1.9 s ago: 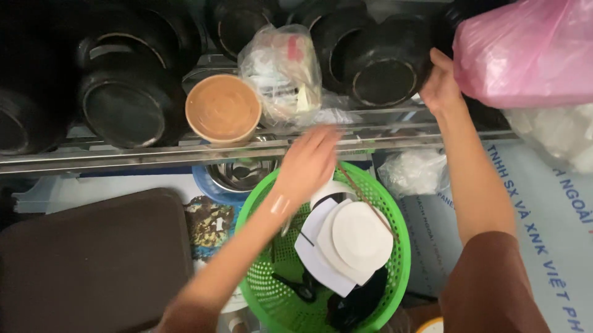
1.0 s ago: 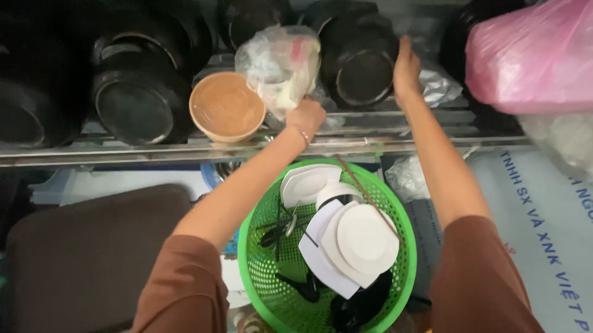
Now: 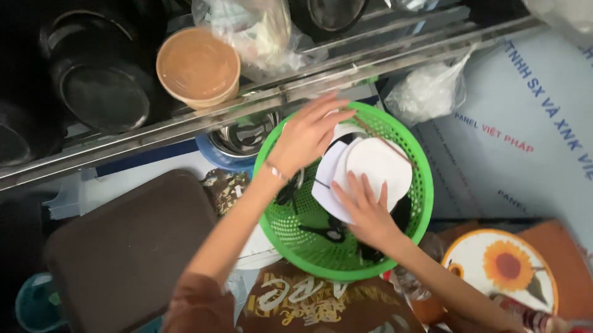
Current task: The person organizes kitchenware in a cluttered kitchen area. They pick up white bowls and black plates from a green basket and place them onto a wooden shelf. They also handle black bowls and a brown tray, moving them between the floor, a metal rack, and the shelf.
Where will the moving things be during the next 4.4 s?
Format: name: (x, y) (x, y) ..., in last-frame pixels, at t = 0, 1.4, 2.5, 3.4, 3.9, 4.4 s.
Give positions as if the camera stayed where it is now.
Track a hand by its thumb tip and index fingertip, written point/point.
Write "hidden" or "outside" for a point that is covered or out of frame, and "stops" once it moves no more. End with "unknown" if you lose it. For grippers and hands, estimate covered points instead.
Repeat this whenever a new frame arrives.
black clay bowl: hidden (325, 208) (320, 166) (364, 12) (346, 6) (345, 24)
small white stacked plates: (375, 173) (389, 184) (384, 192) (385, 195) (376, 192) (376, 191)
bluish-white square plate: (334, 183) (368, 187) (349, 213) (343, 209) (336, 207) (337, 205)
left hand: (327, 128)/(347, 112) (312, 203)/(295, 178) (306, 195)/(285, 181) (318, 146)/(309, 132) (318, 211)/(310, 206) (322, 209)/(312, 202)
right hand: (352, 225)/(334, 185) (378, 211)/(380, 186) (342, 227)/(359, 197) outside outside outside

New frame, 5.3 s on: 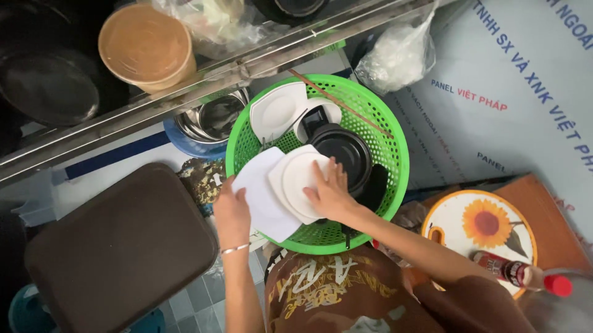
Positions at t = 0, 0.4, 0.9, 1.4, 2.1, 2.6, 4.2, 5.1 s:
black clay bowl: (341, 157) (341, 157) (339, 159) (346, 162) (350, 130) (358, 85) outside outside
black clay bowl: hidden hidden hidden hidden hidden (323, 155) (323, 155) (347, 150)
small white stacked plates: (304, 182) (300, 199) (303, 195) (313, 198) (301, 198) (301, 198) (319, 199) (316, 195)
bluish-white square plate: (266, 192) (269, 172) (276, 176) stops
left hand: (244, 188)/(233, 176) (271, 189)/(259, 175) (319, 208)/(310, 193) (314, 186)/(314, 187) (322, 158)/(344, 145) (385, 149)/(386, 146) (312, 161)/(305, 153) (309, 173)/(304, 168)
right hand: (305, 190)/(316, 161) (324, 162)/(320, 150) (333, 136)/(334, 122) (359, 163)/(361, 153) (391, 137)/(406, 134) (433, 67)/(398, 60) (317, 28)/(319, 21) (349, 128)/(350, 116)

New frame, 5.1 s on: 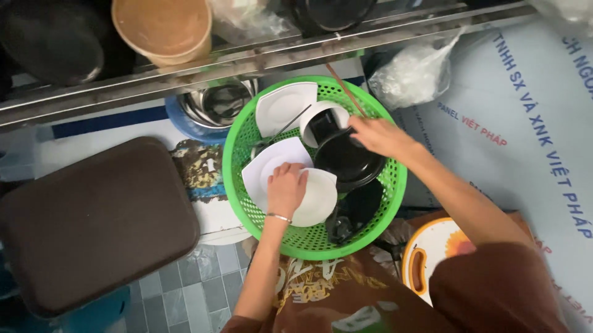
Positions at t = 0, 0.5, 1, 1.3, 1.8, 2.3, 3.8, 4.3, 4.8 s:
black clay bowl: (349, 159) (479, 94) (541, 78) (508, 70) (396, 87) (307, 67) hidden outside hidden
left hand: (305, 174)/(301, 168) (295, 175)/(286, 167) (303, 177)/(291, 164) (338, 157)/(343, 152) (335, 114)/(362, 108) (284, 103)/(310, 94) outside outside outside
right hand: (353, 137)/(356, 124) (518, 90)/(540, 83) (579, 112)/(582, 93) (561, 97)/(559, 89) (459, 95)/(497, 75) (408, 66)/(368, 62) unknown

